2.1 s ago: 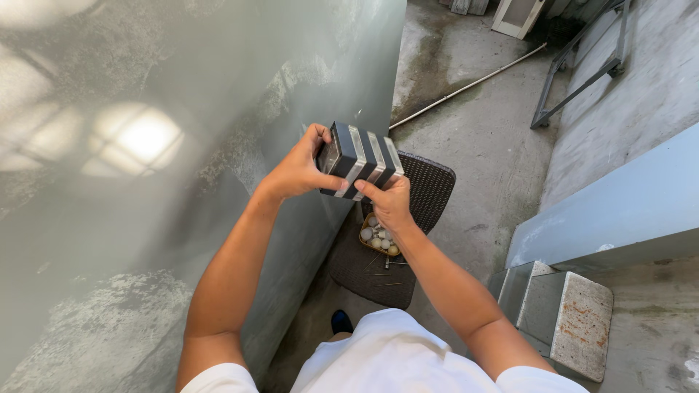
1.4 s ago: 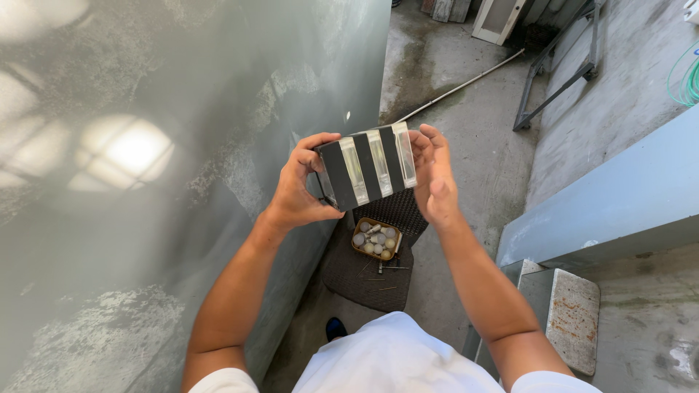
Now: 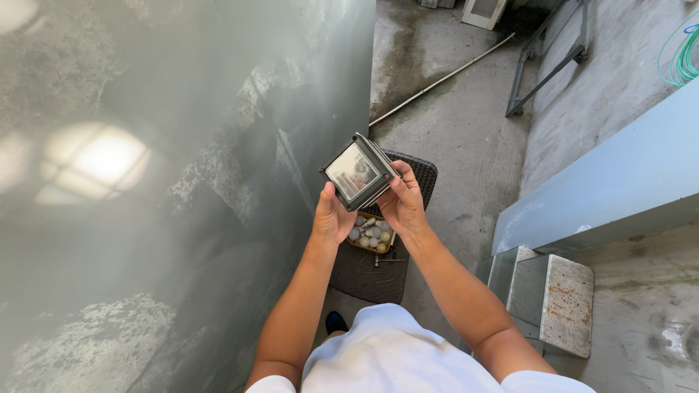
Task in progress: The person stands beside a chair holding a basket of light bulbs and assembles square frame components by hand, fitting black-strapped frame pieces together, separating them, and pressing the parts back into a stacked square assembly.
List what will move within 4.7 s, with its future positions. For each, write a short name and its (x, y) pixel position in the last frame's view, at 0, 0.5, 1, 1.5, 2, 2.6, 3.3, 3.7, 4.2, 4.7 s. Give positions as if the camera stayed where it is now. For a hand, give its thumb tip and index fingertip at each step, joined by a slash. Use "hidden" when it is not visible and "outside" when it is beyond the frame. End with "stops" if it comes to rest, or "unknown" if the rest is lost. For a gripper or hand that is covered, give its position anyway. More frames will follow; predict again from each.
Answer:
black square lamp cap with glass pane: (354, 172) (340, 181) (386, 153) (395, 168) (362, 148) (353, 135) (357, 144) (356, 156) (353, 199) (342, 179)
stack of clear and black square frames: (374, 164) (363, 158) (349, 155) (356, 181) (342, 174) (327, 170) (338, 177) (364, 196) (365, 175) (366, 153)
left hand: (328, 186)/(349, 165) (321, 196)/(347, 166) (307, 189)/(328, 156) (328, 173)/(369, 161) (331, 173)/(352, 154) (321, 173)/(318, 140) (329, 177)/(345, 151) (347, 179)/(379, 165) (347, 177)/(378, 162) (337, 175)/(350, 161)
right hand: (393, 179)/(395, 165) (380, 177)/(377, 156) (391, 158)/(369, 144) (403, 163)/(378, 162) (357, 159)/(368, 113) (343, 162)/(352, 106) (341, 174)/(347, 121) (346, 191)/(331, 127) (368, 232)/(308, 182) (375, 182)/(366, 170)

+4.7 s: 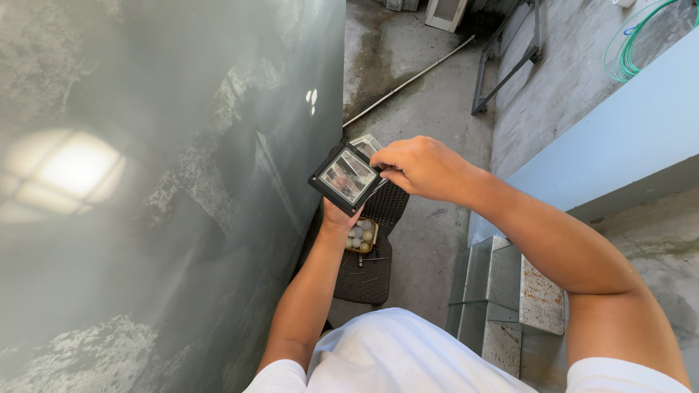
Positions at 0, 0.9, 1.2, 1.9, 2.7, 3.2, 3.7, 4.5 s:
black square lamp cap with glass pane: (346, 177) (339, 165) (342, 168) (391, 206) (389, 179) (377, 178) stops
stack of clear and black square frames: (366, 151) (351, 143) (332, 146) (368, 164) (358, 163) (352, 168) (358, 164) (345, 153)
left hand: (339, 174)/(349, 159) (328, 160)/(332, 138) (333, 158)/(327, 133) (345, 166)/(369, 153) (340, 165)/(362, 153) (332, 166)/(353, 152) (335, 169)/(365, 153) (330, 158)/(354, 138)
right hand: (384, 176)/(374, 165) (342, 190)/(356, 131) (351, 202)/(338, 130) (398, 201)/(365, 211) (386, 213)/(373, 147) (375, 212)/(360, 142) (375, 216)/(355, 149) (366, 206)/(360, 143)

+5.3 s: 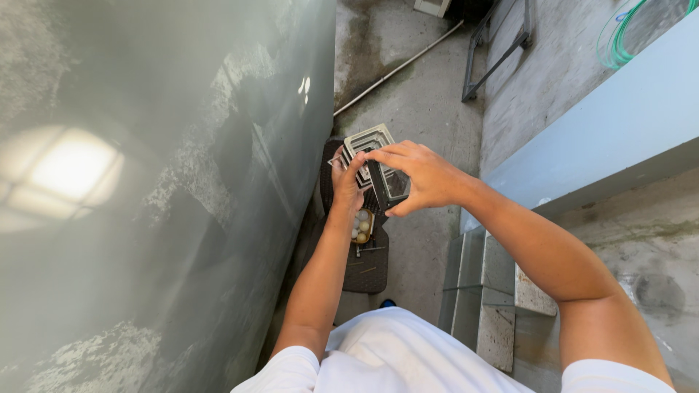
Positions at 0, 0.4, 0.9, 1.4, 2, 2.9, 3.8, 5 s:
black square lamp cap with glass pane: (388, 181) (407, 170) (403, 207) (390, 230) (388, 240) (384, 251) (403, 240) (435, 244)
stack of clear and black square frames: (365, 151) (356, 165) (323, 194) (318, 237) (336, 240) (325, 256) stops
left hand: (360, 149)/(351, 139) (353, 156)/(328, 147) (321, 179)/(300, 175) (315, 225)/(298, 222) (333, 229)/(328, 221) (325, 238)/(316, 231) (372, 215)/(373, 214) (401, 232)/(402, 227)
right hand: (394, 213)/(367, 155) (397, 194)/(391, 140) (390, 221)/(392, 181) (382, 212)/(382, 202) (398, 219)/(377, 219) (394, 234)/(377, 232) (417, 224)/(393, 216) (448, 228)/(430, 222)

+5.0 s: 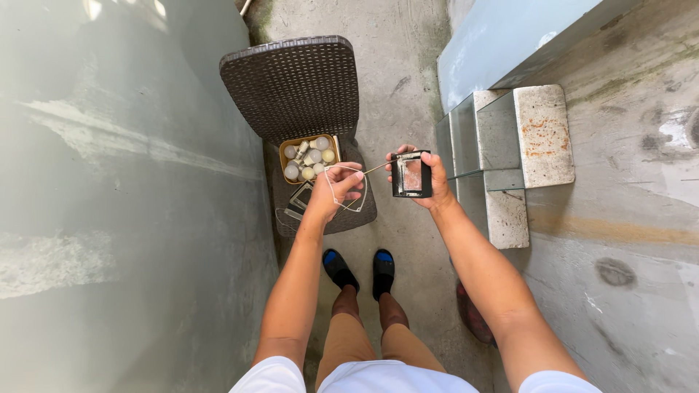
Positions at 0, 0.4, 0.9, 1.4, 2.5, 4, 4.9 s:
black square lamp cap with glass pane: (412, 175) (406, 185) (420, 186) (410, 191) hidden (352, 189) (357, 187)
thin square gasket with rod: (346, 188) (346, 205) (340, 192) (346, 192) hidden hidden hidden
left hand: (363, 170)/(364, 161) (361, 181)/(357, 178) (354, 191)/(351, 188) (366, 169)/(365, 162) (330, 225)/(315, 205) (287, 209)/(272, 211) (280, 213)/(274, 212)
right hand: (422, 148)/(396, 145) (410, 164)/(391, 157) (430, 162)/(409, 159) (412, 165)/(394, 163) (349, 176)/(344, 176) (339, 184)/(345, 168) (295, 213)/(297, 193)

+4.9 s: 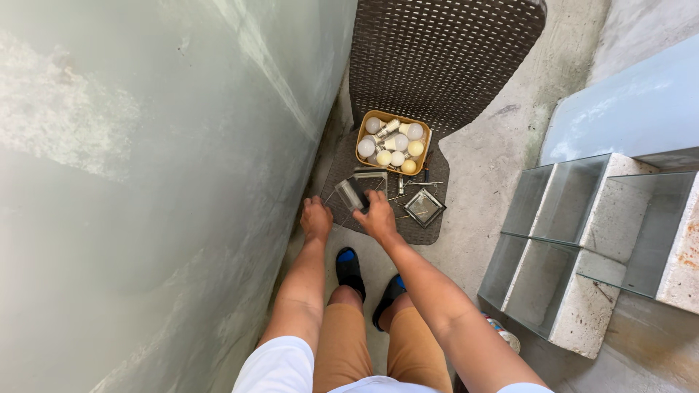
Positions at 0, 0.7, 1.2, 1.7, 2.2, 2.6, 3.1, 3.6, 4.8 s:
stack of clear and black square frames: (349, 195) (368, 177) (473, 166) (476, 120) (495, 62) outside outside outside outside
left hand: (328, 197)/(321, 193) (376, 182)/(375, 162) (406, 179)/(353, 120) (398, 79)/(436, 4) (401, 58)/outside (426, 42)/outside outside outside outside
right hand: (348, 206)/(361, 184) (383, 175)/(380, 169) (512, 184)/(492, 167) (518, 132)/(486, 120) (595, 6)/outside outside outside outside outside

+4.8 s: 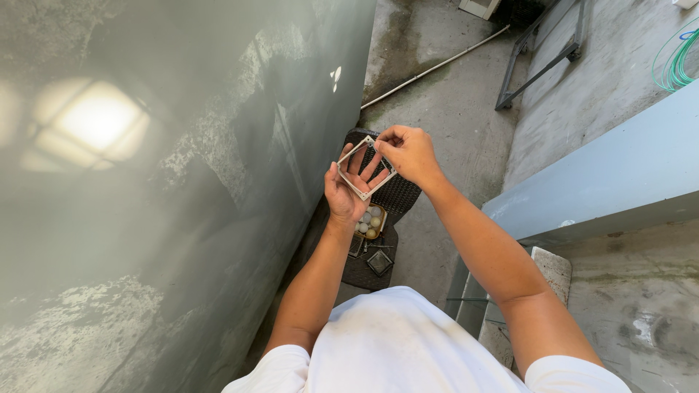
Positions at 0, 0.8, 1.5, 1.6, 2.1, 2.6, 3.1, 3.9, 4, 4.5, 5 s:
stack of clear and black square frames: (366, 167) (354, 161) (352, 152) (354, 151) (352, 147) (356, 151) (352, 151) (364, 167) (368, 171) (369, 174) (371, 177)
left hand: (333, 162)/(352, 144) (327, 158)/(339, 139) (325, 151)/(334, 130) (327, 150)/(336, 130) (322, 146)/(335, 127) (330, 150)/(335, 131) (326, 152)/(331, 133) (337, 158)/(349, 142) (341, 161)/(355, 146) (345, 162)/(357, 148) (351, 164)/(361, 151)
right hand: (378, 143)/(379, 142) (383, 161)/(380, 152) (363, 187)/(361, 168) (358, 192)/(349, 171) (360, 189)/(351, 171) (357, 186)/(360, 178) (353, 189)/(376, 149) (379, 155)/(382, 138) (379, 151)/(381, 141) (379, 152)/(381, 146) (386, 150)/(387, 146)

